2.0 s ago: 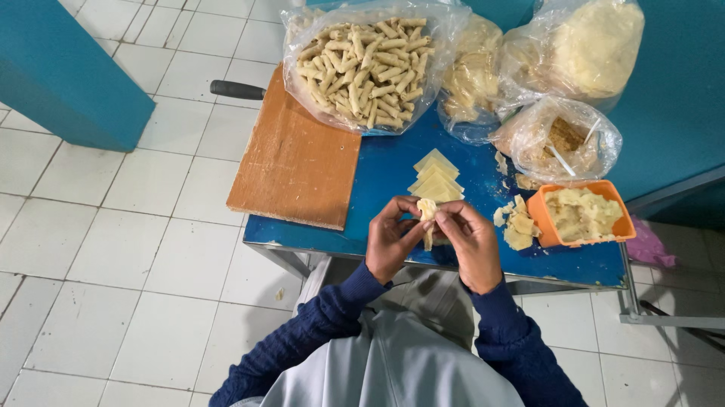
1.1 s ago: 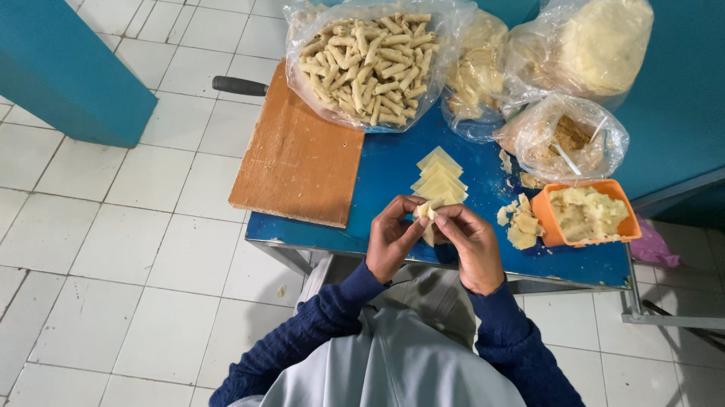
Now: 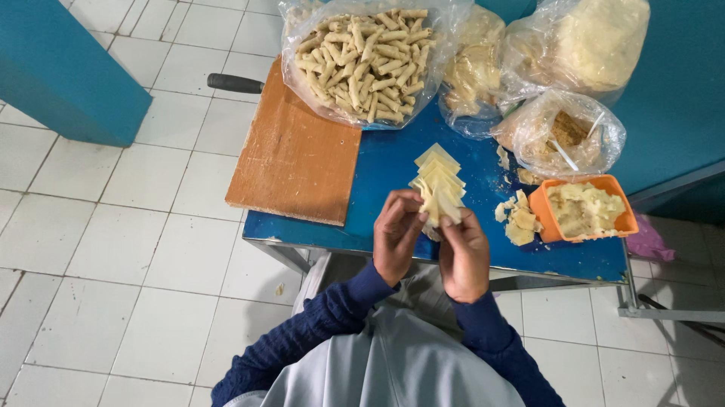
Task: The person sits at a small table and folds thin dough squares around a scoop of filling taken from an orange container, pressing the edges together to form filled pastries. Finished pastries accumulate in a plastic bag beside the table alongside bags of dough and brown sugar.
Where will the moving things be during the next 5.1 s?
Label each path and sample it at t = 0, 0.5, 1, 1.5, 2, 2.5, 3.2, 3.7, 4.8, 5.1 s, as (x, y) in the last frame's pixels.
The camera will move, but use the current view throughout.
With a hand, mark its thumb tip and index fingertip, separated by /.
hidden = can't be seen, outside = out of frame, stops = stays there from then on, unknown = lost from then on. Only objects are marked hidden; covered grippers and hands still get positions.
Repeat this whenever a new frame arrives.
stack of dough wrappers: (428, 201) (393, 194) (323, 198) (332, 204) stops
single thin dough wrapper: (449, 206) (481, 226) (390, 258) (419, 249) stops
plastic bag of rolled pastries: (365, 62) (365, 62) (365, 62) (365, 62) (291, 79) (298, 85) (331, 75) (325, 67) (330, 56) (345, 100)
left hand: (425, 211)/(424, 209) (368, 201)/(372, 202) (300, 212)/(281, 190) (273, 208)/(262, 184) (224, 61)/(226, 29) (233, 50)/outside (253, 44)/(256, 1) outside (254, 45)/(268, 24) (271, 125)/(289, 105)
right hand: (446, 216)/(444, 207) (483, 229)/(483, 218) (393, 273)/(384, 260) (344, 204)/(338, 191) (277, 98)/(249, 73) (283, 84)/(273, 66) (394, 38)/(385, 37) outside (399, 12)/(389, 13) (420, 104)/(417, 93)

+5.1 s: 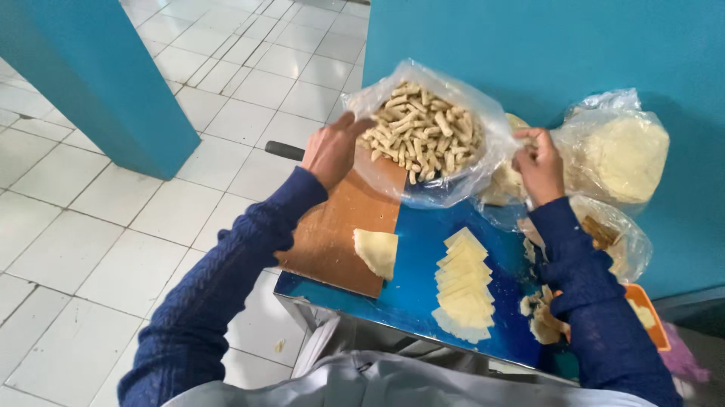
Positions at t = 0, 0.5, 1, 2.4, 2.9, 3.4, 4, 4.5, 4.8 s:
plastic bag of rolled pastries: (426, 132) (423, 143) (428, 138) (444, 144) stops
orange container of paste: (646, 315) (646, 315) (646, 315) (647, 333) (646, 331) (655, 333) stops
left hand: (351, 140)/(376, 122) (373, 219)/(377, 205) (401, 244)/(411, 221) (488, 355)/(480, 329) (487, 359)/(482, 325) (485, 379)/(487, 337) (491, 371)/(489, 339) (496, 377)/(489, 344) (497, 377)/(489, 343)
right hand: (516, 148)/(513, 135) (461, 215)/(468, 202) (491, 204)/(491, 179) (616, 368)/(650, 361) (622, 369)/(667, 366) (537, 367)/(511, 332) (550, 357)/(506, 321) (548, 334)/(519, 304) (543, 333)/(514, 297)

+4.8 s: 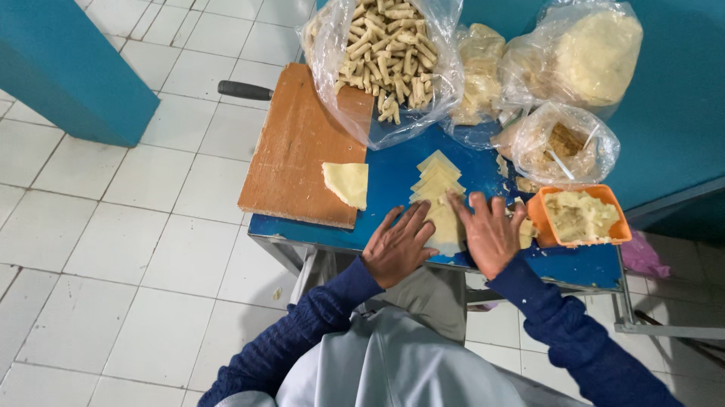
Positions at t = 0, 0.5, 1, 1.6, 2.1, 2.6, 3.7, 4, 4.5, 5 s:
white plastic spoon: (560, 163) (560, 163) (560, 163) (560, 163) (560, 163) (560, 163) (560, 163) (560, 163) (571, 161) (606, 155)
left hand: (435, 254)/(428, 228) (439, 244)/(432, 221) (442, 243)/(434, 214) (438, 213)/(432, 185) (443, 213)/(431, 186) (435, 215)/(434, 183) (438, 250)/(434, 219) (441, 250)/(427, 232) (436, 245)/(427, 234) (437, 244)/(426, 233)
right hand: (476, 218)/(452, 191) (478, 210)/(441, 186) (479, 198)/(450, 173) (486, 193)/(444, 172) (477, 167)/(441, 144) (496, 201)/(458, 171) (568, 312)/(571, 261) (597, 299)/(601, 257) (591, 166)/(602, 159) (627, 175)/(629, 162)

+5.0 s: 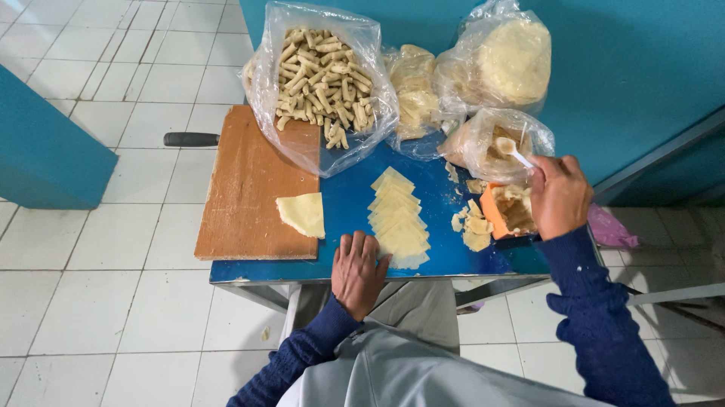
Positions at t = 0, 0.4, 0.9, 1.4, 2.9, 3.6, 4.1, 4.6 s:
white plastic spoon: (518, 155) (507, 164) (530, 154) (530, 154) (530, 154) (515, 177) (529, 150) (540, 139)
left hand: (388, 259)/(375, 251) (390, 258)/(379, 243) (495, 140)/(471, 134) (494, 139)/(483, 117) (470, 118)/(475, 110) (468, 184)/(472, 170) (420, 188)/(422, 185) (382, 205)/(379, 204)
right hand: (532, 171)/(531, 160) (524, 176)/(520, 169) (533, 116)/(533, 117) (531, 117)/(524, 114) (532, 135)/(523, 123) (505, 172)/(503, 163) (542, 154)/(535, 146) (543, 148)/(545, 142)

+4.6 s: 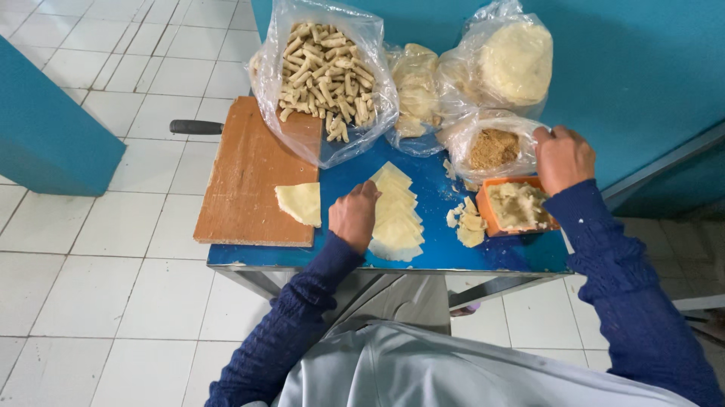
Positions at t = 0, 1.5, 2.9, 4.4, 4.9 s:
white plastic spoon: (532, 133) (408, 242) (475, 165) stops
left hand: (376, 194)/(373, 193) (347, 273)/(339, 263) (366, 245)/(369, 229) (382, 240)/(382, 234) (382, 238)/(379, 235)
right hand: (539, 146)/(541, 140) (430, 250)/(427, 242) (412, 249)/(415, 239) (394, 241)/(392, 232) (388, 238)/(390, 233)

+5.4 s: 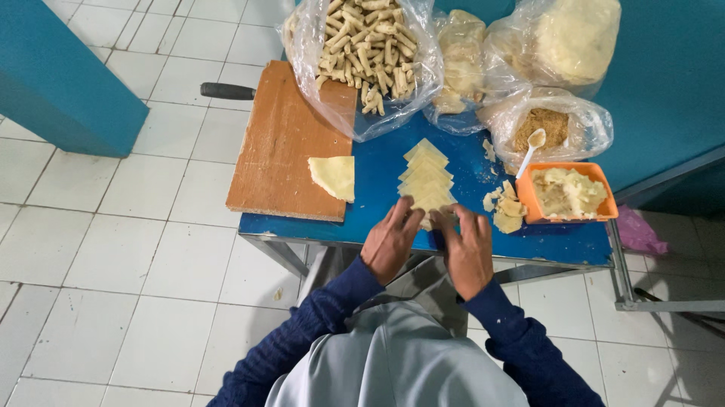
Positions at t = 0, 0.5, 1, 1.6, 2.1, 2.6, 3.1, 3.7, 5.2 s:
single thin dough wrapper: (429, 215) (429, 197) (403, 105) hidden hidden hidden hidden hidden hidden
orange container of paste: (568, 193) (568, 193) (568, 193) (568, 193) (568, 193) (568, 193) (570, 191) (586, 191) (590, 202)
white plastic spoon: (530, 151) (530, 151) (530, 151) (528, 140) (527, 147) (550, 135) (560, 140) (580, 136) (538, 148)
pile of dough scraps: (505, 208) (505, 208) (505, 208) (505, 208) (505, 208) (505, 208) (501, 191) (498, 190) (495, 190)
left hand: (415, 229)/(423, 213) (418, 242)/(420, 227) (417, 239)/(424, 222) (416, 239)/(427, 222) (418, 240)/(428, 222) (480, 253)/(496, 224) (520, 235)/(524, 217) (547, 223)/(543, 190) (400, 213)/(390, 198)
right hand: (445, 229)/(435, 210) (454, 202)/(431, 167) (425, 104)/(429, 72) (511, 156)/(522, 138) (517, 163)/(529, 135) (567, 142)/(563, 134) (583, 149)/(582, 141) (616, 141)/(619, 142) (542, 150)/(545, 150)

